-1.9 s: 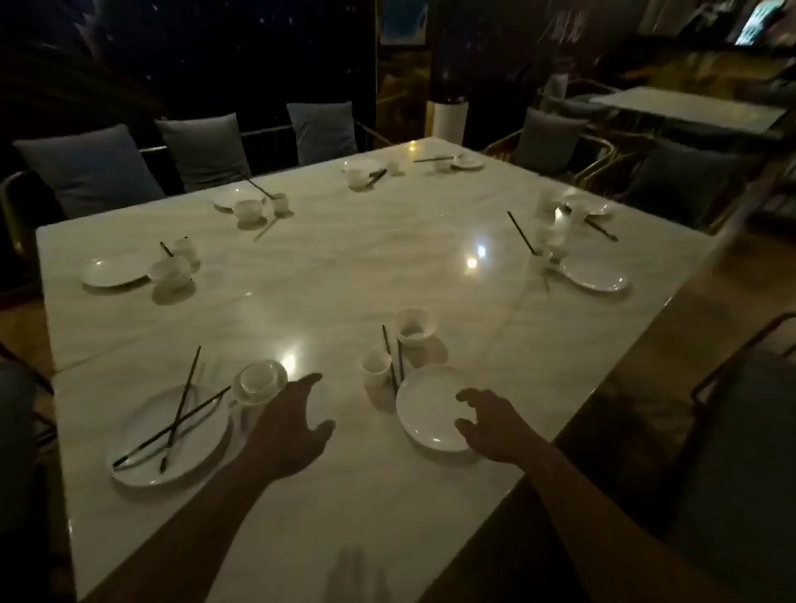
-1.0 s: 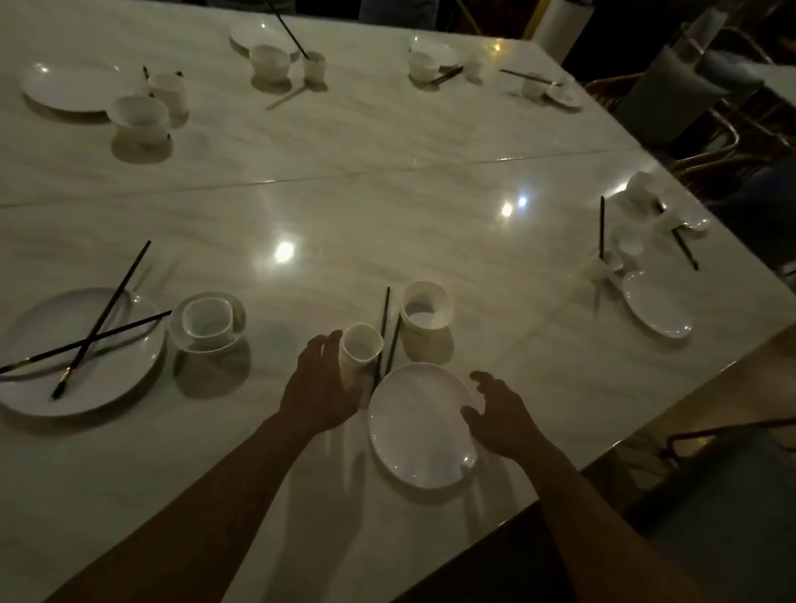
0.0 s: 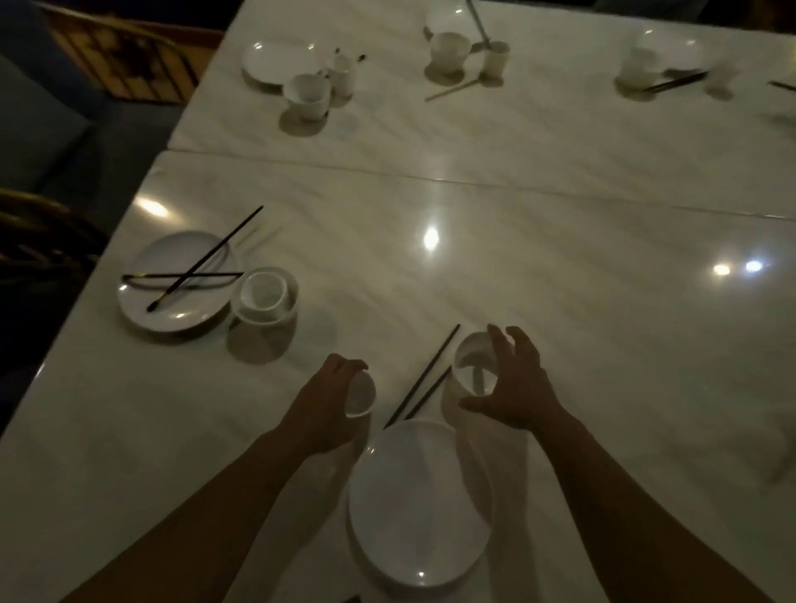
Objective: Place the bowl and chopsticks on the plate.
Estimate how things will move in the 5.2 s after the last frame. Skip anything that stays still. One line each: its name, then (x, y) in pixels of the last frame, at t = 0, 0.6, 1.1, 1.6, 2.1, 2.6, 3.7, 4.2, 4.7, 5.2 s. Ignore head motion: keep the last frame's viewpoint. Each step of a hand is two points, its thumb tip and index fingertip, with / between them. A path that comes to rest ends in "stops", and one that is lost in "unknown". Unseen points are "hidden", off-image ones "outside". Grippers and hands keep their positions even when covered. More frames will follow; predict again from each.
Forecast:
small white cup: (358, 394) (314, 485) (313, 498) (311, 501) (305, 511) (309, 509) (316, 504) stops
white bowl: (478, 363) (515, 399) (538, 504) (531, 519) (542, 520) (547, 528) stops
black chopstick: (423, 375) (423, 375) (423, 375) (423, 375) (423, 375) (423, 375) (423, 375) (423, 375) (440, 360) (391, 333)
black chopstick: (428, 394) (428, 394) (428, 394) (428, 394) (428, 394) (428, 394) (428, 394) (444, 374) (542, 305) (492, 351)
left hand: (367, 420)/(365, 369) (317, 511)/(327, 453) (315, 534)/(319, 465) (313, 537)/(313, 467) (324, 550)/(303, 486) (324, 544)/(309, 485) (312, 455)/(314, 427) (378, 394)/(375, 374) (426, 377)/(418, 376) (397, 326)/(389, 321)
right hand: (457, 401)/(496, 323) (496, 445)/(532, 362) (529, 567)/(550, 458) (529, 581)/(542, 471) (540, 559)/(573, 506) (519, 582)/(570, 515) (469, 398)/(470, 410) (451, 366)/(453, 380) (555, 298)/(550, 304) (496, 340)/(502, 323)

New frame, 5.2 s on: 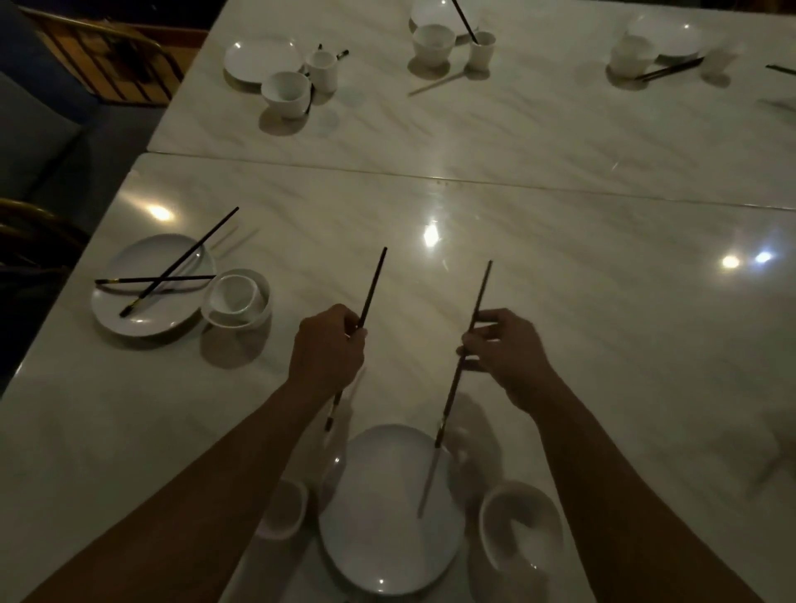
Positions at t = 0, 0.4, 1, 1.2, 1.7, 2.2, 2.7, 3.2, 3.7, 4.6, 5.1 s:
black chopstick: (358, 336) (349, 440) (328, 485) (330, 484) (342, 485) (382, 498) (389, 500) (391, 498) (390, 498) (390, 497) (386, 463)
black chopstick: (464, 353) (411, 477) (400, 494) (400, 498) (400, 501) (400, 502) (400, 502) (396, 501) (395, 499) (396, 499) (392, 467)
left hand: (363, 328)/(356, 323) (357, 428)/(348, 411) (335, 474)/(324, 452) (336, 473)/(326, 450) (349, 473)/(338, 453) (393, 488)/(383, 469) (405, 487)/(387, 470) (409, 485)/(392, 463) (409, 482)/(392, 463) (403, 468)/(383, 446) (488, 472)/(487, 458)
right hand: (466, 341)/(474, 323) (406, 455)/(414, 440) (397, 477)/(408, 461) (398, 478)/(407, 462) (397, 479)/(407, 465) (484, 455)/(483, 440) (503, 476)/(492, 458) (503, 478)/(496, 461) (503, 477)/(495, 460) (533, 474)/(526, 461) outside/(669, 584)

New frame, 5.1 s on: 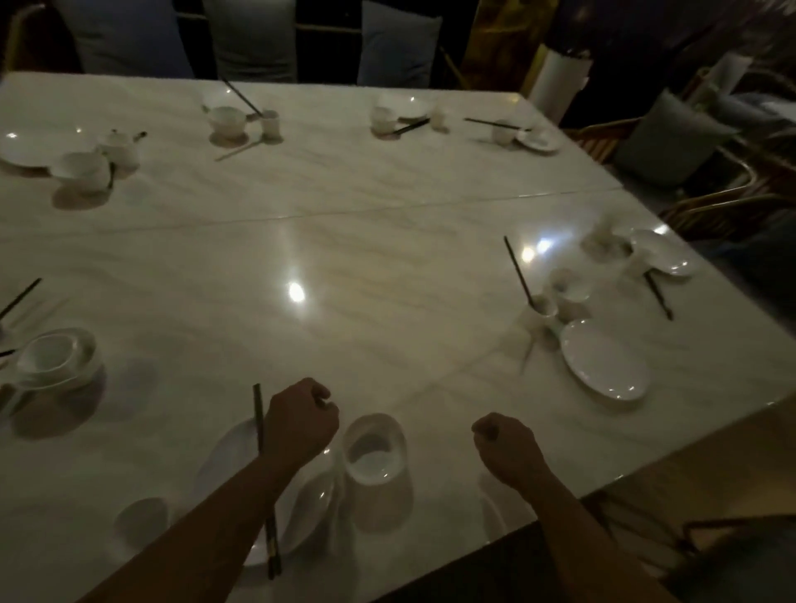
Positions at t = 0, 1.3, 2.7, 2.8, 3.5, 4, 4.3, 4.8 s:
small white cup: (540, 312) (540, 312) (540, 312) (540, 312) (540, 312) (545, 305) (544, 308) (585, 384)
white bowl: (568, 287) (568, 287) (568, 287) (568, 287) (568, 287) (565, 287) (551, 294) (604, 302)
black chopstick: (517, 271) (517, 271) (517, 342) (520, 339) (525, 333) (534, 326) stops
black chopstick: (521, 271) (521, 271) (532, 349) (532, 348) (535, 333) (545, 325) stops
left hand: (331, 405)/(329, 396) (532, 280)/(515, 281) (518, 334)/(504, 335) (521, 333)/(509, 334) (523, 325)/(512, 325) (557, 321)/(541, 289) (563, 321)/(544, 290) (609, 394)/(583, 358)
right hand: (479, 438)/(474, 431) (547, 281)/(537, 277) (530, 344)/(531, 349) (529, 344)/(532, 351) (532, 335)/(536, 341) (585, 287)/(584, 273) (567, 311)/(548, 269) (620, 322)/(606, 280)

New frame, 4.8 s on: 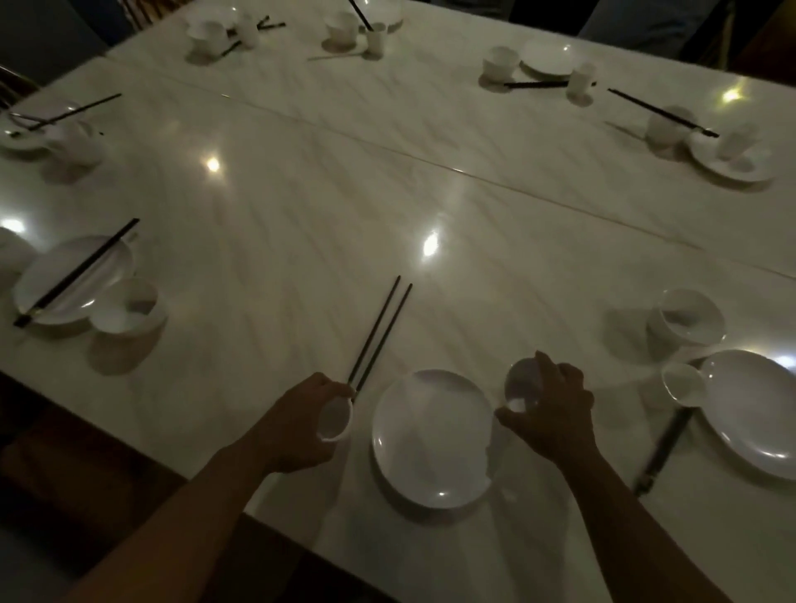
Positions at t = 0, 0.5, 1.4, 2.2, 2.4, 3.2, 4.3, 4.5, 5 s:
small white cup: (333, 418) (342, 432) (352, 416) (353, 415) (347, 413) stops
white bowl: (529, 387) (532, 478) (539, 489) (532, 482) (539, 486) stops
black chopstick: (373, 331) (373, 331) (373, 331) (373, 331) (373, 331) (362, 327) (430, 425) stops
black chopstick: (383, 338) (383, 338) (383, 338) (383, 338) (383, 338) (378, 343) (496, 396) (481, 413) (472, 435)
left hand: (335, 446)/(353, 390) (340, 465)/(352, 408) (353, 445)/(363, 389) (360, 449)/(368, 387) (369, 387)/(357, 361) (364, 332)/(353, 334) (437, 419)/(431, 409) (441, 420)/(433, 409) (447, 418)/(439, 407)
right hand: (494, 412)/(542, 356) (493, 508)/(555, 444) (491, 511)/(571, 458) (482, 510)/(563, 447) (505, 445)/(551, 418) (377, 331)/(392, 343) (493, 390)/(508, 377) (477, 405)/(489, 387) (470, 424)/(483, 404)

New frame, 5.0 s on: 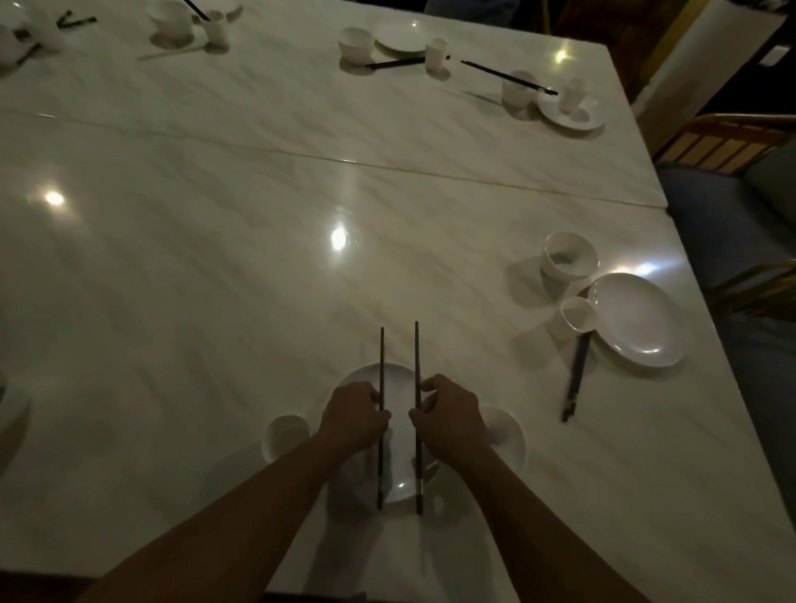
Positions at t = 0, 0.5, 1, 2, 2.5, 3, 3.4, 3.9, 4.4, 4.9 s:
small white cup: (286, 439) (286, 439) (286, 439) (286, 439) (286, 439) (289, 440) (290, 430) (295, 422) stops
white bowl: (500, 438) (500, 438) (500, 438) (500, 438) (500, 438) (484, 448) (486, 449) (486, 452) (487, 440) (490, 438)
black chopstick: (418, 418) (405, 420) (391, 420) stops
left hand: (391, 409)/(381, 401) (388, 413)/(378, 406) (337, 360)/(331, 340) (340, 381)/(342, 358) (322, 385)/(324, 366) (297, 480)/(303, 400) (298, 458)/(291, 400) (300, 450)/(294, 391) (293, 453)/(291, 391) (320, 441)/(309, 381)
right hand: (413, 408)/(421, 385) (399, 412)/(411, 390) (387, 413)/(397, 394) (378, 423)/(394, 409) (390, 403)/(410, 394) (461, 502)/(499, 410) (471, 497)/(510, 408) (474, 499)/(512, 408) (473, 489)/(510, 399) (481, 473)/(514, 396)

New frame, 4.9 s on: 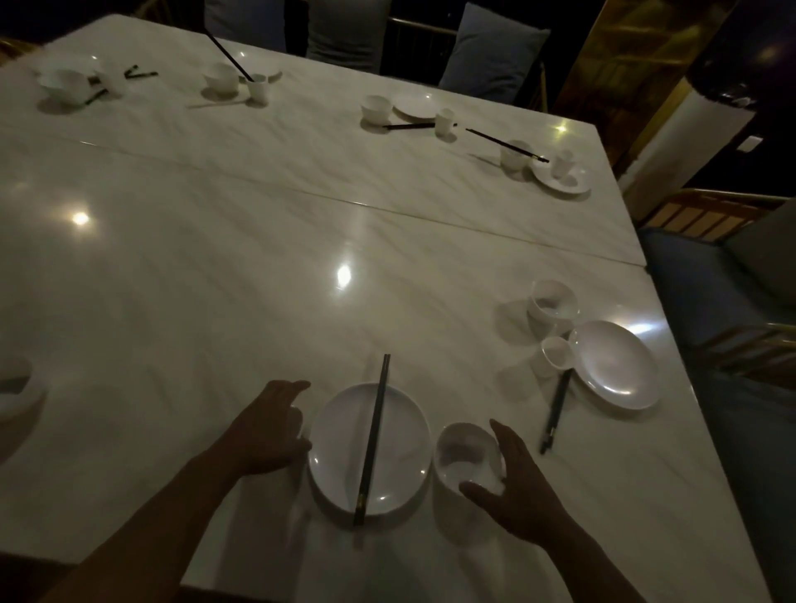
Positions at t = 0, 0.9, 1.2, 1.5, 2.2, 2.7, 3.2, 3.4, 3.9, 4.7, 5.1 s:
black chopstick: (555, 409) (555, 409) (555, 409) (558, 392) (558, 423) (552, 479) (576, 437) (603, 401) (630, 359) (613, 361) (610, 360)
black chopstick: (560, 410) (560, 410) (560, 410) (563, 393) (567, 407) (558, 409) (628, 428) (627, 379) (608, 352) (599, 360) (598, 360)
left hand: (311, 442)/(306, 390) (582, 444)/(566, 430) (569, 420)/(555, 409) (566, 418)/(560, 411) (571, 473)/(570, 462) (591, 533)/(582, 512) (614, 469)/(600, 453) (641, 417)/(633, 410) (654, 349)/(654, 356) (627, 366)/(607, 373) (596, 345)/(564, 344)
right hand: (457, 486)/(493, 419) (714, 490)/(708, 484) (678, 472)/(670, 471) (653, 457)/(640, 456) (602, 425)/(609, 433) (567, 411)/(570, 409) (653, 437)/(653, 445) (656, 391)/(650, 393) (631, 352)/(628, 350) (621, 357)/(619, 359) (622, 364)/(609, 354)

